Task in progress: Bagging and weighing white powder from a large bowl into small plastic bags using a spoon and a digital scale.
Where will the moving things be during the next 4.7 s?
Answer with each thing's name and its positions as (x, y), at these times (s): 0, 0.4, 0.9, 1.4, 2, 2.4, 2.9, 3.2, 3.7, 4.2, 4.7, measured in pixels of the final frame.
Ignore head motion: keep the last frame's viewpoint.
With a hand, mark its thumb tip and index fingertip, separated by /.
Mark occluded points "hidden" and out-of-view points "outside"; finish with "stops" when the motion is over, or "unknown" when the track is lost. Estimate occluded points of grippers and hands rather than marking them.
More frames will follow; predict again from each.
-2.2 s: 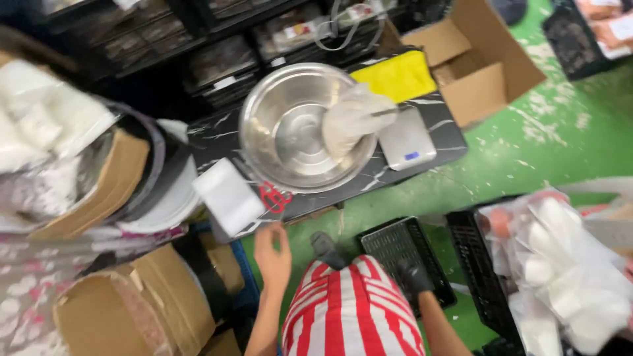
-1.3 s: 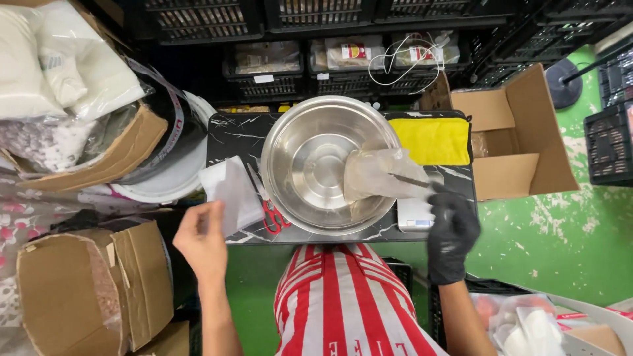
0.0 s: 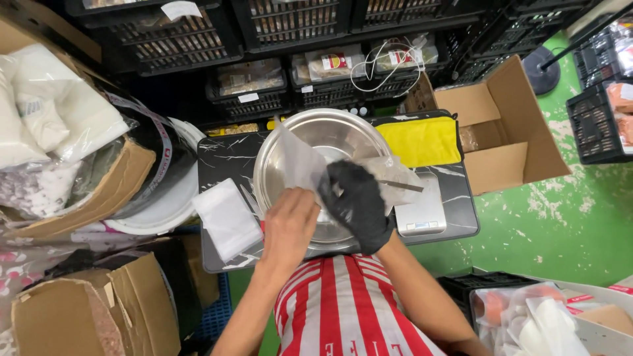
small translucent plastic pouch: (300, 164) (251, 148) (291, 168) (282, 178) (306, 178) (312, 238) (358, 220) (345, 213) (353, 184) (343, 158) (349, 156)
clear plastic bag of white powder: (388, 180) (388, 180) (388, 180) (388, 180) (388, 180) (388, 180) (388, 180) (388, 180) (388, 161) (405, 159) (409, 157)
left hand: (313, 198)/(312, 212) (276, 183)/(269, 153) (248, 163)/(210, 132) (226, 166)/(227, 169) (257, 167)/(265, 175) (318, 220)/(323, 163) (371, 239)/(383, 209) (346, 202)/(353, 183) (378, 213)/(392, 173) (370, 192)/(390, 166) (373, 190)/(386, 167)
right hand: (319, 176)/(323, 177) (304, 172)/(294, 161) (319, 202)/(317, 172) (344, 220)/(345, 175) (351, 219)/(347, 188) (354, 230)/(349, 208) (380, 241)/(375, 227) (403, 192)/(395, 182) (397, 155)/(396, 149) (407, 152)/(402, 149) (407, 148)/(407, 145)

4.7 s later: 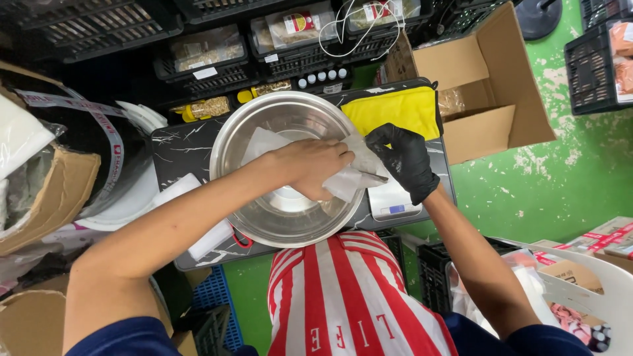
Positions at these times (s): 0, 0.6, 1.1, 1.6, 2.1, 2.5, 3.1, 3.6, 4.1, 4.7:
small translucent plastic pouch: (297, 161) (335, 177) (331, 189) (306, 202) (312, 209) (281, 195) (302, 191) (296, 193) (300, 193) (304, 192)
metal spoon: (372, 175) (372, 175) (372, 175) (372, 175) (359, 172) (349, 169) (349, 163) (358, 160) (346, 159) (360, 166)
clear plastic bag of white powder: (363, 158) (360, 153) (345, 156) (315, 174) (315, 174) (315, 174) (325, 169) (330, 169) (318, 174) (333, 177)
left hand: (327, 195)/(344, 164) (334, 193)/(350, 168) (323, 213)/(335, 172) (336, 233)/(307, 172) (324, 227)/(305, 174) (277, 182)/(267, 168) (275, 167)/(287, 165) (270, 162)/(285, 161) (272, 162)/(291, 160) (279, 160)/(294, 158)
right hand: (367, 139)/(367, 137) (370, 131)/(373, 126) (365, 148)/(369, 142) (325, 193)/(320, 185) (334, 181)/(330, 168) (348, 169)/(347, 158) (344, 153)/(345, 147) (366, 167)/(366, 161) (351, 164)/(353, 157) (364, 161)/(366, 164)

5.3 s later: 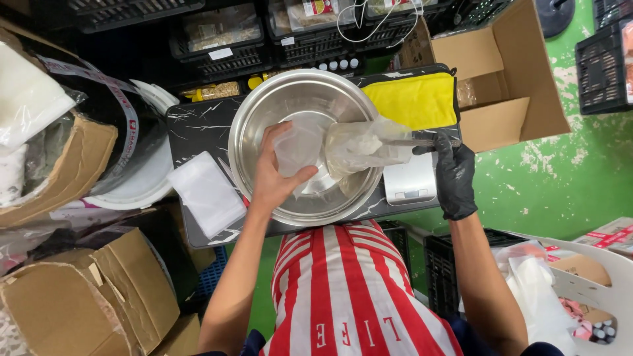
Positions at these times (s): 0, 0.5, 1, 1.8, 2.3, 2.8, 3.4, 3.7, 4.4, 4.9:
small translucent plastic pouch: (298, 148) (307, 152) (316, 153) (322, 153) (315, 160) (313, 161) (315, 165) (315, 164) (318, 158) (323, 168)
metal spoon: (398, 142) (399, 156) (419, 149) (358, 151) (366, 148) (373, 153) (398, 163) (398, 160) (417, 155) (390, 162)
left hand: (318, 173)/(290, 125) (330, 189)/(300, 124) (331, 189)/(312, 124) (336, 179)/(324, 128) (323, 182)/(311, 139) (326, 189)/(308, 139) (328, 193)/(309, 142) (328, 191)/(308, 139) (327, 183)/(315, 132) (330, 199)/(329, 142)
right hand: (437, 129)/(424, 133) (444, 148)/(421, 156) (467, 138)/(453, 151) (388, 153)/(377, 158) (365, 153)/(368, 146) (375, 154)/(373, 148) (423, 143)/(410, 164) (434, 148)/(417, 164) (464, 147)/(446, 159) (422, 142)/(412, 154)

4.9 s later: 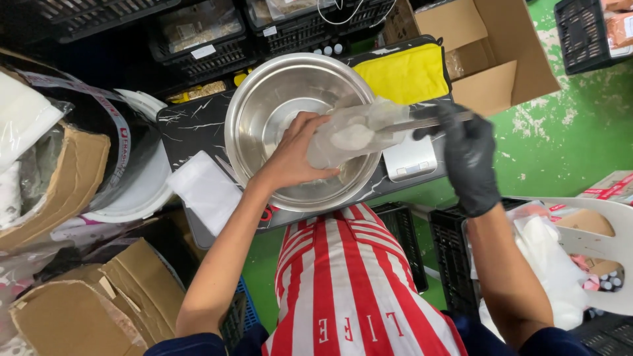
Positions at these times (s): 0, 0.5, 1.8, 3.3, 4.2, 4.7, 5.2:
small translucent plastic pouch: (326, 146) (312, 151) (319, 155) (327, 147) (305, 143) (312, 139) (318, 141)
metal spoon: (396, 128) (385, 138) (407, 130) (348, 155) (375, 120) (375, 112) (402, 118)
left hand: (337, 177)/(329, 120) (320, 173)/(308, 129) (334, 173)/(309, 135) (340, 172)/(324, 121) (321, 159)/(292, 124) (329, 154)/(301, 119) (333, 155)/(306, 117)
right hand: (427, 101)/(417, 116) (404, 136)/(401, 142) (438, 109)/(425, 127) (379, 127)/(373, 128) (385, 104)/(383, 102) (373, 111)/(369, 115) (413, 101)/(406, 107)

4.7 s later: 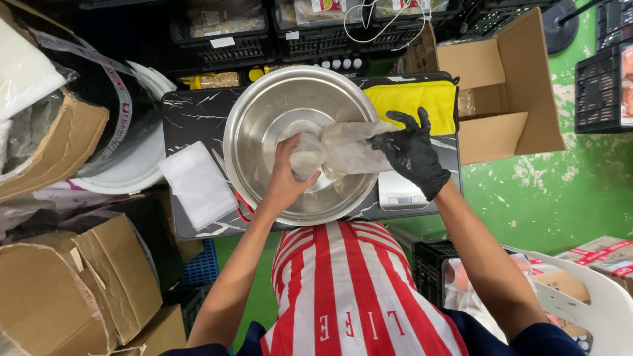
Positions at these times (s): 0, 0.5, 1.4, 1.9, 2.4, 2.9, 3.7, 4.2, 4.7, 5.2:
small translucent plastic pouch: (307, 156) (312, 160) (311, 165) (320, 167) (317, 164) (306, 156) (306, 151) (310, 154) (305, 158) (307, 173)
metal spoon: (374, 142) (398, 155) (421, 158) (410, 164) (341, 166) (397, 157) (394, 155) (408, 158) (429, 161) (369, 180)
left hand: (321, 175)/(299, 134) (325, 176)/(304, 134) (318, 185)/(307, 141) (325, 190)/(318, 139) (326, 183)/(312, 135) (322, 189)/(304, 178) (328, 173)/(324, 170) (330, 194)/(291, 120) (309, 181)/(297, 131) (304, 198)/(307, 142)
right hand: (371, 141)/(367, 143) (412, 141)/(403, 145) (464, 152)/(447, 158) (467, 151)/(455, 163) (365, 184)/(355, 180) (421, 155)/(409, 162) (418, 139)/(408, 150) (448, 148)/(431, 156) (483, 157)/(464, 174) (415, 175)/(398, 179)

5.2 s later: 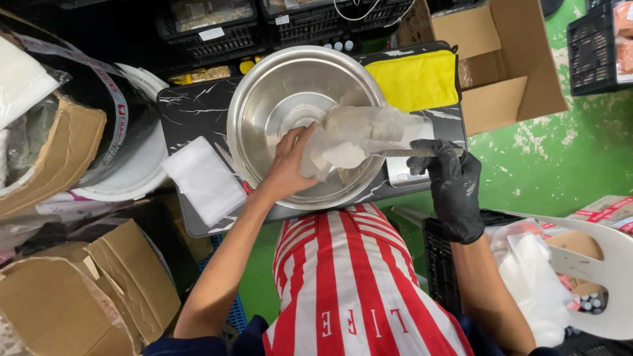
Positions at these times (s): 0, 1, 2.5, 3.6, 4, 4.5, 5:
small translucent plastic pouch: (318, 156) (303, 137) (317, 140) (321, 140) (339, 140) (336, 144) (333, 147)
metal spoon: (386, 153) (385, 142) (417, 94) (434, 96) (418, 123) (368, 140) (360, 146)
left hand: (316, 181)/(314, 124) (314, 158)/(297, 112) (354, 163)/(343, 161) (334, 162)/(310, 112) (352, 161)/(332, 112) (349, 172)/(328, 113) (335, 171)/(324, 114)
right hand: (433, 143)/(416, 148) (429, 169)/(416, 169) (451, 76)/(431, 90) (488, 76)/(466, 85) (480, 101)/(449, 114) (395, 128)/(378, 134) (388, 136)/(371, 141)

